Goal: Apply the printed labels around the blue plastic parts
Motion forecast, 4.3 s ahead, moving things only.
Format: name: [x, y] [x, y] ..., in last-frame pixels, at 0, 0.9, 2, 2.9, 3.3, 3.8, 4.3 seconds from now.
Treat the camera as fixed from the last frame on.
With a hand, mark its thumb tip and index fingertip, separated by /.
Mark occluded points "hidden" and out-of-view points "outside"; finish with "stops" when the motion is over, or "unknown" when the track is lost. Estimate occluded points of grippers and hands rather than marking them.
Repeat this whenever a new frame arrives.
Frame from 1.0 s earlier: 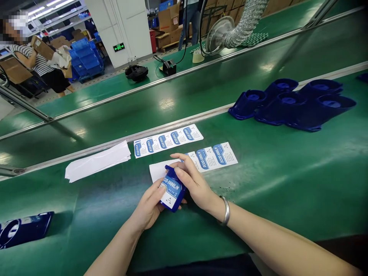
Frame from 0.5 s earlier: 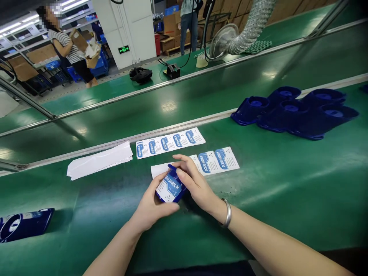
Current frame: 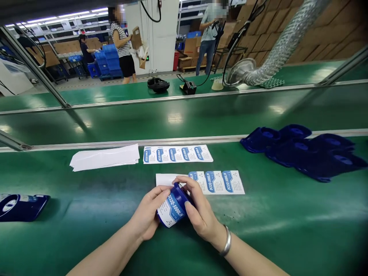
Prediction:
blue plastic part: [173, 205] [170, 211] [172, 206] [173, 202] [175, 201] [174, 186] hidden
left hand: [170, 191]/[174, 191] [167, 188]/[173, 190] [179, 214]/[175, 197] [183, 215]/[178, 190] [183, 218]/[176, 185] unknown
right hand: [185, 202]/[179, 181] [179, 218]/[176, 185] [176, 209]/[176, 181] [181, 193]/[180, 175] [182, 190]/[180, 172] [191, 170]/[180, 162] [186, 185]/[170, 179]

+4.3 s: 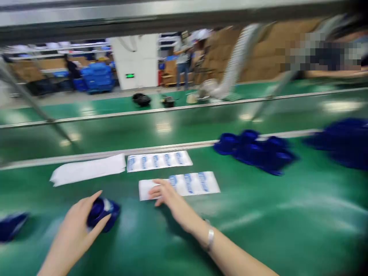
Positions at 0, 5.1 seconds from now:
right hand: [163, 186]/[152, 184] [174, 182]/[170, 166]

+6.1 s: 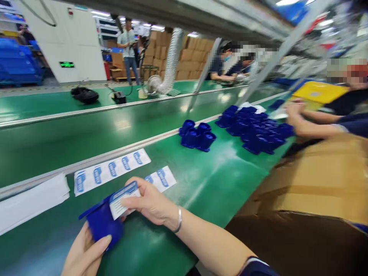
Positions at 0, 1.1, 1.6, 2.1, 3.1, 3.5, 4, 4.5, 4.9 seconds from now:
blue plastic part: [103, 222] [103, 227] [103, 227] [104, 226] [102, 228] [101, 228] [102, 231] [101, 228] [97, 228]
blue and white printed label: [125, 199] [122, 222] [122, 222] [122, 221] [121, 221] [121, 220] [120, 227] [119, 220] [114, 225]
left hand: [110, 233]/[104, 205] [101, 230]/[105, 208] [102, 230]/[106, 209] [102, 230]/[106, 210] [114, 236]/[108, 210] [113, 237]/[108, 208] [102, 224]/[106, 209] [116, 242]/[108, 208] [106, 236]/[101, 209]
right hand: [124, 206]/[126, 192] [115, 227]/[123, 219] [114, 228]/[124, 221] [114, 227]/[124, 221] [113, 226]/[124, 221] [114, 227]/[122, 220] [109, 234]/[119, 227] [113, 220]/[119, 216] [119, 216]/[129, 215]

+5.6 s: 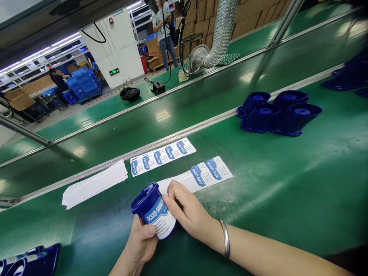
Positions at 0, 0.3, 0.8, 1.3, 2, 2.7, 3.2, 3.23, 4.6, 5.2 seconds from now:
blue plastic part: [154, 212] [151, 201] [162, 207] [167, 209] [165, 205] [164, 204] [162, 215] [161, 216] [161, 219] [159, 222]
blue and white printed label: [159, 218] [152, 206] [159, 210] [163, 213] [162, 209] [161, 209] [161, 221] [160, 221] [158, 226] [158, 230]
left hand: [155, 226]/[156, 195] [143, 203]/[157, 194] [151, 198]/[175, 204] [164, 215]/[173, 202] [157, 201]/[167, 195] [175, 218]/[166, 197] [155, 199]/[162, 198] [155, 199]/[162, 199] [157, 203]/[163, 197] [161, 210]/[164, 200]
right hand: [165, 195]/[172, 203] [173, 177]/[170, 175] [170, 182]/[157, 181] [169, 185]/[166, 175] [169, 186]/[167, 174] [168, 188]/[167, 178] [166, 205]/[159, 190] [166, 206]/[158, 191] [167, 213]/[159, 192] [168, 213]/[158, 194]

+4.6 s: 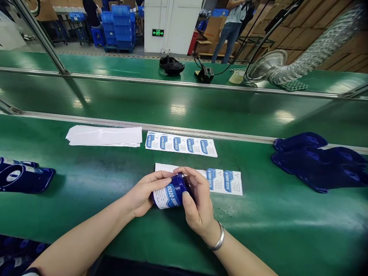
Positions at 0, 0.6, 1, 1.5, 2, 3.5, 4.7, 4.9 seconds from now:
blue plastic part: [171, 192] [169, 195] [172, 187] [173, 187] [173, 189] [170, 185] [55, 185] [60, 183]
blue and white printed label: [166, 197] [165, 200] [166, 188] [167, 189] [168, 188] [163, 188] hidden hidden
left hand: [171, 178]/[175, 175] [178, 186]/[177, 178] [183, 197]/[176, 176] [183, 204]/[177, 175] [184, 201]/[182, 184] [166, 176]/[166, 164] [66, 175]/[43, 171] [80, 170]/[54, 156]
right hand: [185, 191]/[184, 169] [183, 191]/[179, 170] [186, 184]/[182, 166] [182, 180]/[181, 163] [181, 177]/[176, 166] [178, 200]/[190, 177] [193, 174]/[185, 164] [213, 161]/[209, 152]

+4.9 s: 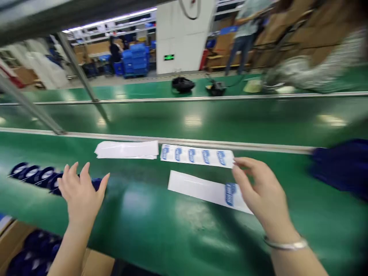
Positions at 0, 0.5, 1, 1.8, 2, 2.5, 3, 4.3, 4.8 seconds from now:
blue and white printed label: [233, 195] [238, 199] outside [357, 115] [300, 119] [294, 131] [342, 126] [217, 183] [209, 189]
blue plastic part: [356, 175] [356, 175] [356, 175] [321, 170] [289, 172] [275, 171] [223, 174] [180, 190] [180, 188]
blue plastic part: [355, 152] [355, 152] [355, 152] [314, 148] [275, 150] [261, 152] stops
blue plastic part: outside outside outside outside [334, 145] [301, 151] stops
blue plastic part: outside outside outside outside [352, 180] [328, 178] stops
left hand: [111, 175]/[95, 163] [221, 217]/[221, 183] [212, 198]/[207, 174] [210, 198]/[208, 176] [210, 197]/[207, 176] [212, 195]/[206, 174] [204, 184]/[220, 178] [178, 178]/[186, 176] [184, 183]/[186, 174]
right hand: [232, 171]/[228, 163] [230, 192]/[236, 193] [362, 142]/outside [329, 145]/[350, 123] [291, 148]/[303, 123] [270, 163]/[294, 141] [222, 179]/[319, 153] [214, 185]/[218, 186] [207, 191]/[216, 197]

